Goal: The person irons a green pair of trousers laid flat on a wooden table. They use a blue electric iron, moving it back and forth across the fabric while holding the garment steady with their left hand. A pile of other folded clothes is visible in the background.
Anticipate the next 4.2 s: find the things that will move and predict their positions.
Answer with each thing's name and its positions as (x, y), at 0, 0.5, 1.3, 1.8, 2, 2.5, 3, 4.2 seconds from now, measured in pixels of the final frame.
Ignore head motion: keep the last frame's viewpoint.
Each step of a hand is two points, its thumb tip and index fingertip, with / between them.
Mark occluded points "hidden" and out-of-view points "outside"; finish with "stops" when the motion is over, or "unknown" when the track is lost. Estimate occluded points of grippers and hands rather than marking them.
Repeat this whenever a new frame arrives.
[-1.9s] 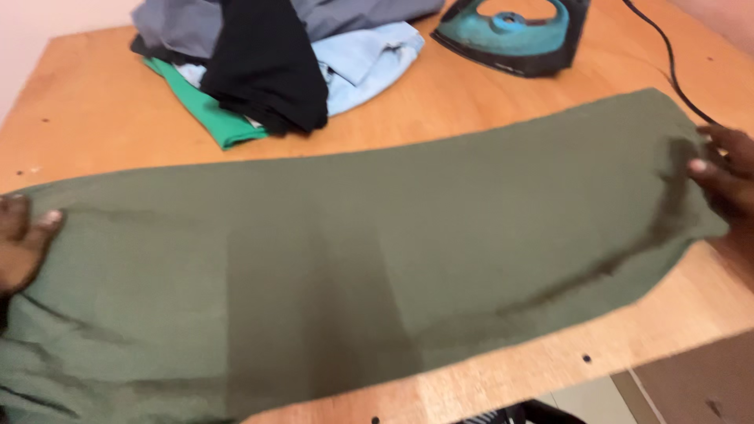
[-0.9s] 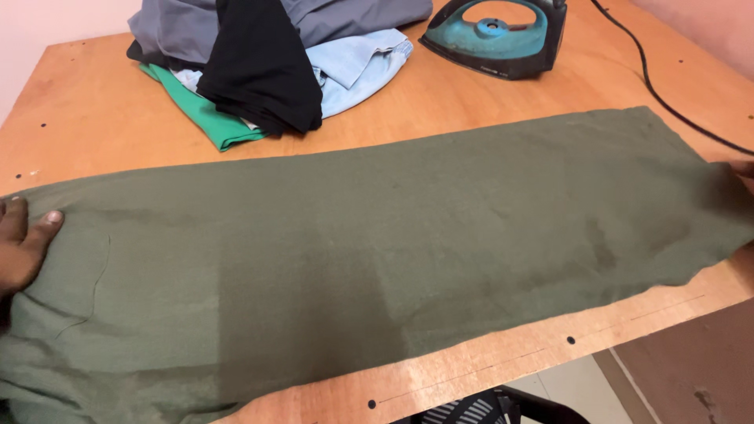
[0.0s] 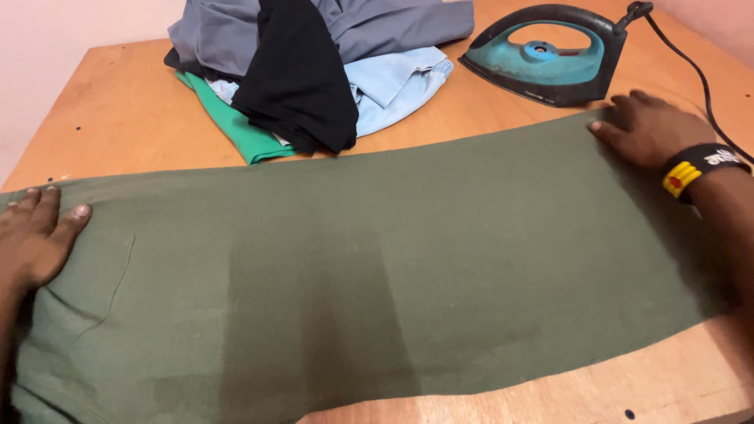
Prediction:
green trousers: (348, 273) (348, 273) (348, 273) (237, 310) (230, 316) (302, 310) stops
blue electric iron: (544, 59) (546, 62) (458, 219) (400, 254) (401, 247) (367, 265) (362, 255) (427, 233)
pile of mixed clothes: (306, 77) (306, 77) (306, 77) (306, 77) (306, 77) (306, 77) (306, 77) (307, 53)
left hand: (84, 206)/(50, 185) (86, 217)/(50, 194) (177, 352)/(137, 332) outside outside (204, 310)/(196, 283) (237, 249)/(219, 206) (331, 107)/(334, 64)
right hand: (599, 120)/(619, 104) (579, 37)/(595, 20) (491, 190)/(506, 156) (414, 236)/(426, 209) (409, 229)/(427, 206) (357, 247)/(368, 213) (362, 232)/(316, 190) (450, 213)/(403, 161)

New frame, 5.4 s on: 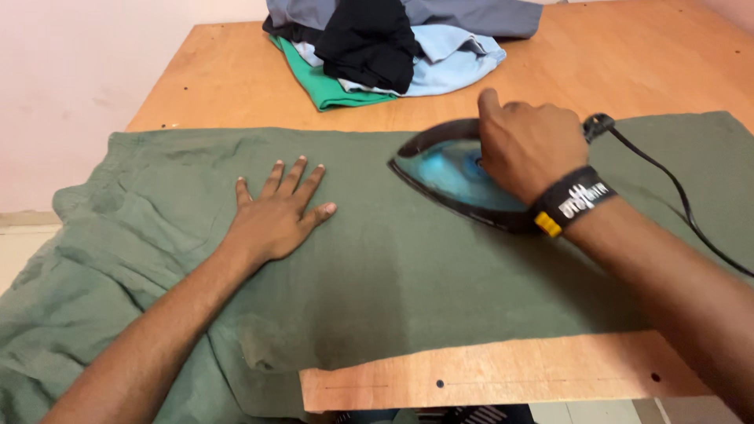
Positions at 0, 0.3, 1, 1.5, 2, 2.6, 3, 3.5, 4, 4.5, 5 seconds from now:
blue electric iron: (471, 174) (471, 170) (529, 153) (553, 151) (481, 150) (489, 146) (473, 139) (560, 138) (660, 136) (741, 132) (683, 117)
right hand: (496, 147)/(503, 117) (489, 140)/(503, 123) (554, 122)/(566, 111) (583, 116)/(592, 107) (504, 116)/(512, 104) (509, 117)/(519, 102) (504, 96)/(507, 90) (587, 112)/(607, 93) (707, 112)/(727, 96) outside (744, 61)/outside

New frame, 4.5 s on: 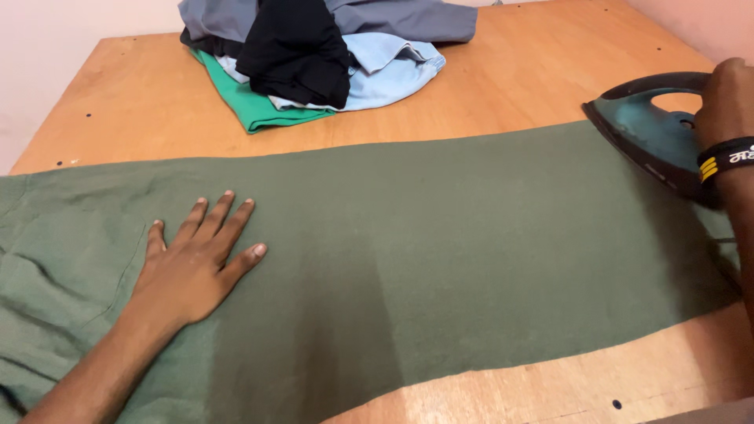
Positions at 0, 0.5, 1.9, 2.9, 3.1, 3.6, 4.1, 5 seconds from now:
blue electric iron: (666, 132) (613, 126) (664, 208) (736, 165) (741, 160) (697, 192) (674, 182) (658, 125)
right hand: (711, 98)/(714, 95) (663, 71)/(672, 73) (714, 154)/(717, 164) (748, 116)/outside (744, 113)/outside (720, 137)/(743, 162) (684, 112)/(709, 149) (677, 66)/(689, 71)

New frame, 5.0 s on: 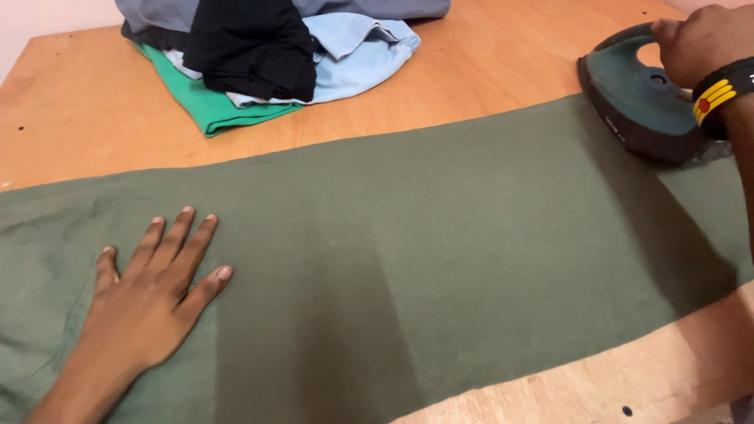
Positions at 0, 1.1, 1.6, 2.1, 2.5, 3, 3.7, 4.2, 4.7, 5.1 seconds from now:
blue electric iron: (648, 97) (610, 116) (623, 85) (621, 89) (545, 169) (512, 128) (570, 92) (630, 109) (525, 130) (394, 156)
left hand: (223, 277)/(209, 216) (222, 276)/(206, 217) (224, 277)/(206, 218) (221, 279)/(203, 219) (223, 275)/(204, 222) (223, 276)/(207, 219) (223, 275)/(207, 219) (223, 277)/(206, 219) (221, 278)/(201, 224) (219, 279)/(194, 225)
right hand: (666, 32)/(679, 36) (628, 40)/(662, 71) (642, 9)/(662, 40) (629, 21)/(634, 16) (551, 91)/(580, 110) (503, 55)/(542, 75) (579, 23)/(603, 28) (635, 40)/(640, 51) (513, 59)/(550, 83) (355, 97)/(402, 106)

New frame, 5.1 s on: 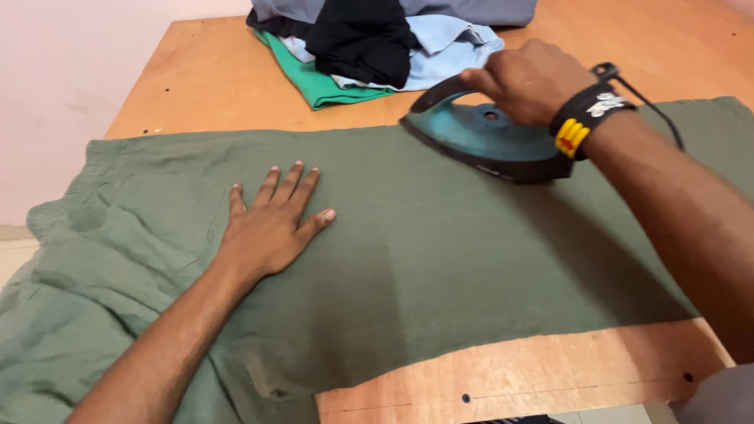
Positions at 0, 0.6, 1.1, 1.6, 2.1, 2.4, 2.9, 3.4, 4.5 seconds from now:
blue electric iron: (489, 132) (349, 181) (376, 312) (519, 265) (699, 201) outside (571, 232) (401, 185) outside
left hand: (329, 216)/(311, 172) (256, 189)/(245, 164) (259, 191)/(243, 162) stops
right hand: (467, 76)/(502, 89) (298, 141)/(345, 145) (344, 288)/(388, 257) (492, 224)/(525, 207) (702, 138)/(706, 152) (741, 133)/(746, 119) (589, 183)/(563, 161) (361, 137)/(412, 130) outside

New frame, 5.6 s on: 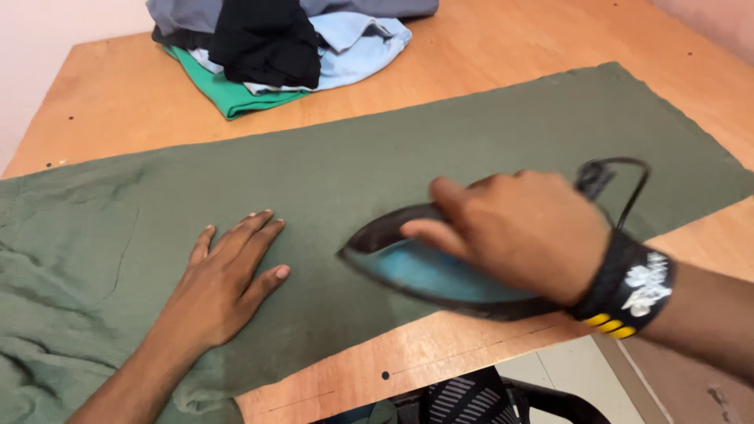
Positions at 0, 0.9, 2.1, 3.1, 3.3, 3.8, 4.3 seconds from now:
blue electric iron: (454, 265) (702, 166) (619, 115) (438, 120) (436, 126) (442, 235) (340, 148)
right hand: (415, 232)/(458, 210) (696, 108)/(716, 132) (616, 46)/(633, 69) (407, 66)/(452, 80) (407, 76)/(452, 89) (419, 191)/(465, 196) (293, 105)/(345, 107)

